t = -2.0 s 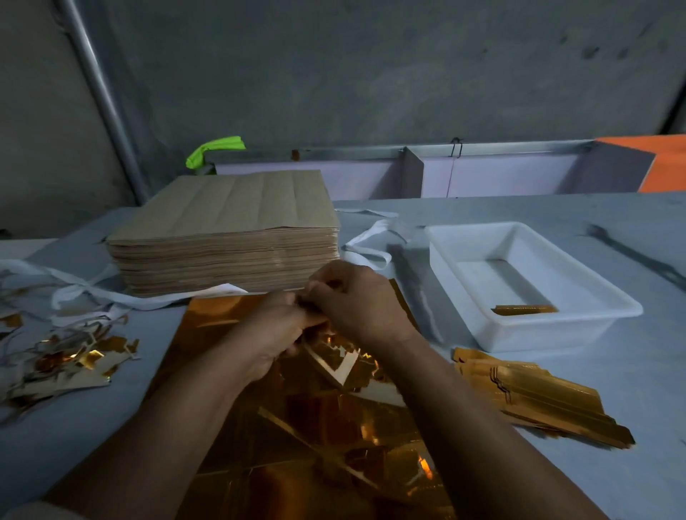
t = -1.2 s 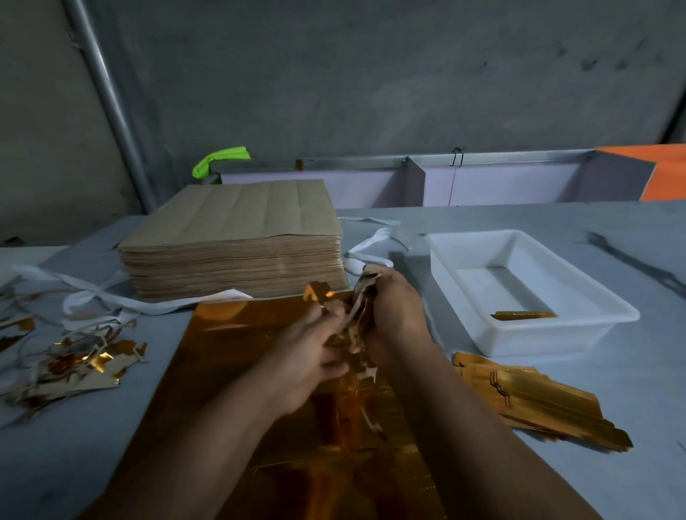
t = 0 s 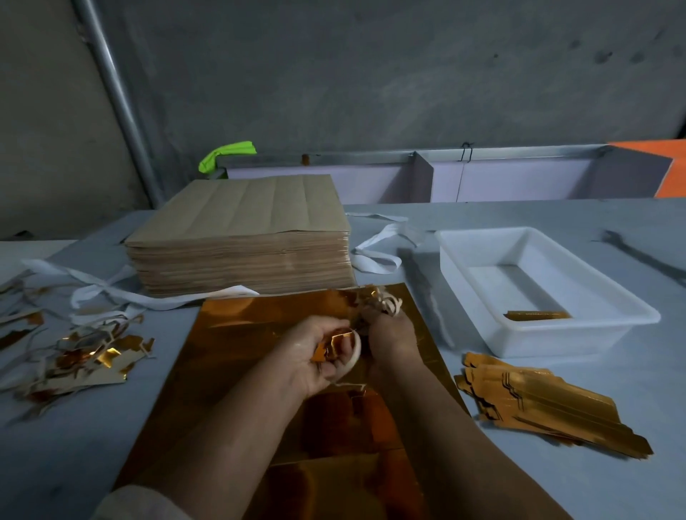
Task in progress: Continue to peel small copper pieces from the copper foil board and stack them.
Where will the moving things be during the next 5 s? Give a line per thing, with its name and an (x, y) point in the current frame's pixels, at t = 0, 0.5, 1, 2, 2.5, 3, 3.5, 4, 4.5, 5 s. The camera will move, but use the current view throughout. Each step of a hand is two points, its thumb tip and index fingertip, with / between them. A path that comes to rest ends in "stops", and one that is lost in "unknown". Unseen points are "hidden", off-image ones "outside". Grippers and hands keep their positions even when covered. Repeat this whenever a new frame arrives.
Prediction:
bunch of copper foil trimmings: (356, 327) (338, 342) (303, 350) (115, 345) (82, 356) (84, 361) (112, 360) (87, 363) stops
left hand: (351, 326)/(351, 334) (343, 305)/(357, 338) (314, 334)/(312, 340) (163, 350)/(147, 317) (171, 335)/(148, 302) (132, 343)/(130, 341) (148, 332)/(125, 309) (294, 395)/(294, 337) (285, 390)/(299, 356) (182, 350)/(174, 336)
right hand: (360, 312)/(356, 305) (312, 339)/(322, 324) (263, 373)/(274, 335) (279, 369)/(280, 349) (278, 366)/(278, 346) (273, 375)/(260, 363) (272, 366)/(278, 360) (310, 353)/(304, 324) (302, 354)/(305, 329) (306, 354)/(303, 331)

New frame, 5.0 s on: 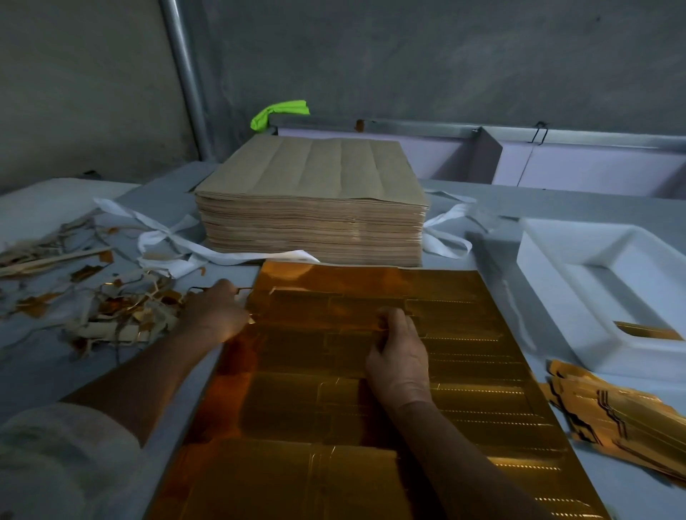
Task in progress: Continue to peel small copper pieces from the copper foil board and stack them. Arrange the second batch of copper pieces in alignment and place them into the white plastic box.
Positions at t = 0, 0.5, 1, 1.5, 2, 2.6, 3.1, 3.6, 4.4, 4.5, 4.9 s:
stack of small copper pieces: (624, 417) (624, 417) (624, 417) (624, 417) (624, 417) (586, 411) (572, 409) (556, 416) (490, 345) (475, 331) (430, 337)
left hand: (245, 309)/(237, 294) (241, 311)/(241, 266) (407, 335)/(396, 321) (453, 345)/(410, 306) (449, 346)/(411, 308) (574, 352)/(554, 327) (612, 419)/(578, 364) (620, 424)/(582, 388) (523, 345)/(536, 324) (497, 331)/(505, 294) (429, 331)/(424, 310)
right hand: (374, 334)/(372, 309) (373, 334)/(371, 310) (386, 317)/(383, 301) (501, 357)/(508, 337) (490, 366)/(495, 352) (670, 413)/(661, 389) (660, 430)/(654, 390) (663, 407)/(667, 385) (565, 363)/(553, 352) (539, 352)/(528, 338) (494, 352)/(486, 342)

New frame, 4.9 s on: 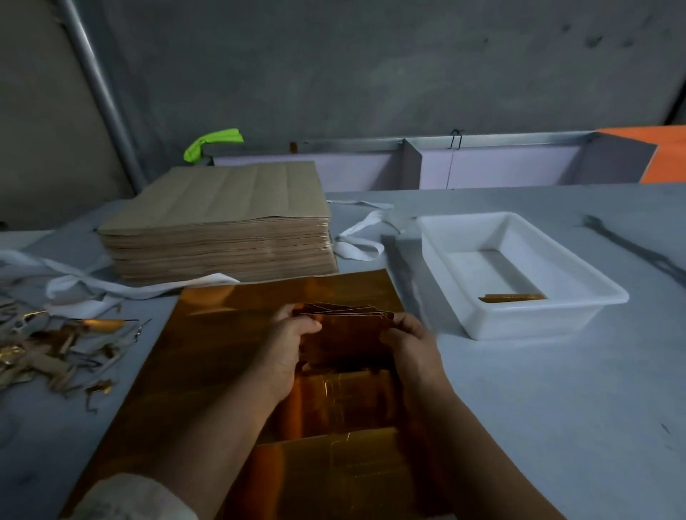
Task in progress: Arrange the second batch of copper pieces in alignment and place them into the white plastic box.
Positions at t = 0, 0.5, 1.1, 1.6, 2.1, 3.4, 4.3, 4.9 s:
stack of small copper pieces: (343, 336) (348, 342) (347, 337) (347, 337) (347, 336) (340, 328) (342, 312) (349, 324)
left hand: (323, 328)/(318, 310) (322, 294)/(326, 313) (310, 287)/(315, 301) (309, 292)/(321, 299) (316, 318)/(333, 307) (314, 322)/(314, 300) (320, 326)/(312, 307) (328, 331)/(337, 304)
right hand: (380, 337)/(372, 329) (377, 301)/(380, 321) (385, 295)/(378, 317) (383, 301)/(375, 321) (376, 325)/(373, 322) (372, 328)/(366, 313) (354, 316)/(346, 328) (385, 295)/(374, 317)

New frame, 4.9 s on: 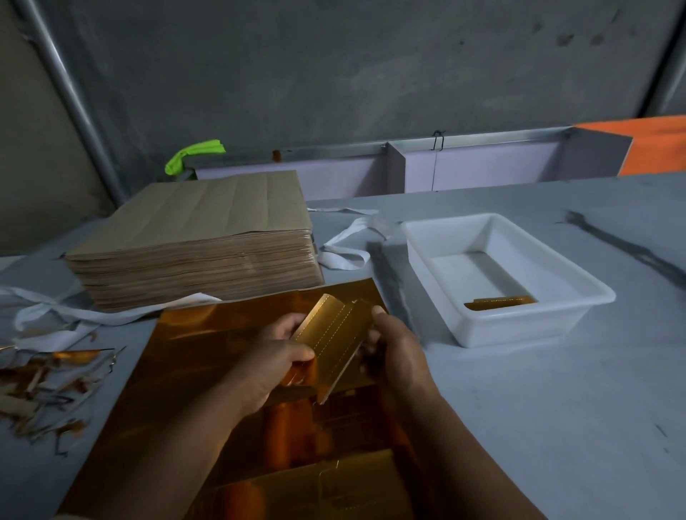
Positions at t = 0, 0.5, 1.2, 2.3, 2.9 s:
stack of small copper pieces: (334, 341) (345, 352) (347, 345) (351, 345) (346, 352)
left hand: (313, 350)/(320, 321) (323, 358)/(337, 323) (316, 368)/(313, 332) (319, 348)/(320, 347) (327, 369)/(322, 363)
right hand: (369, 309)/(359, 333) (378, 302)/(366, 316) (380, 328)/(376, 338) (379, 329)/(369, 340) (398, 323)/(373, 322)

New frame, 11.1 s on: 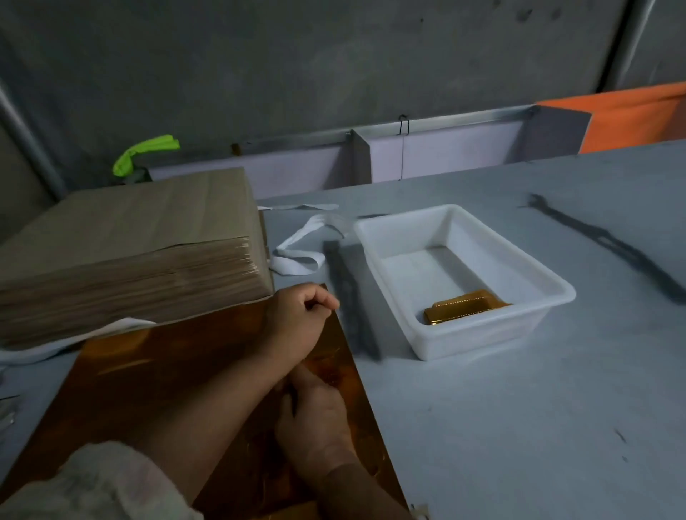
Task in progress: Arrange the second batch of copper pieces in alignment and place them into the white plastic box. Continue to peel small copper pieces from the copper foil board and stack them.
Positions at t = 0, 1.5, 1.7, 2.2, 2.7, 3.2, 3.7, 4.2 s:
large copper foil sheet: (209, 413) (209, 413) (209, 413) (209, 413) (216, 412) (213, 407) (224, 417) (228, 430)

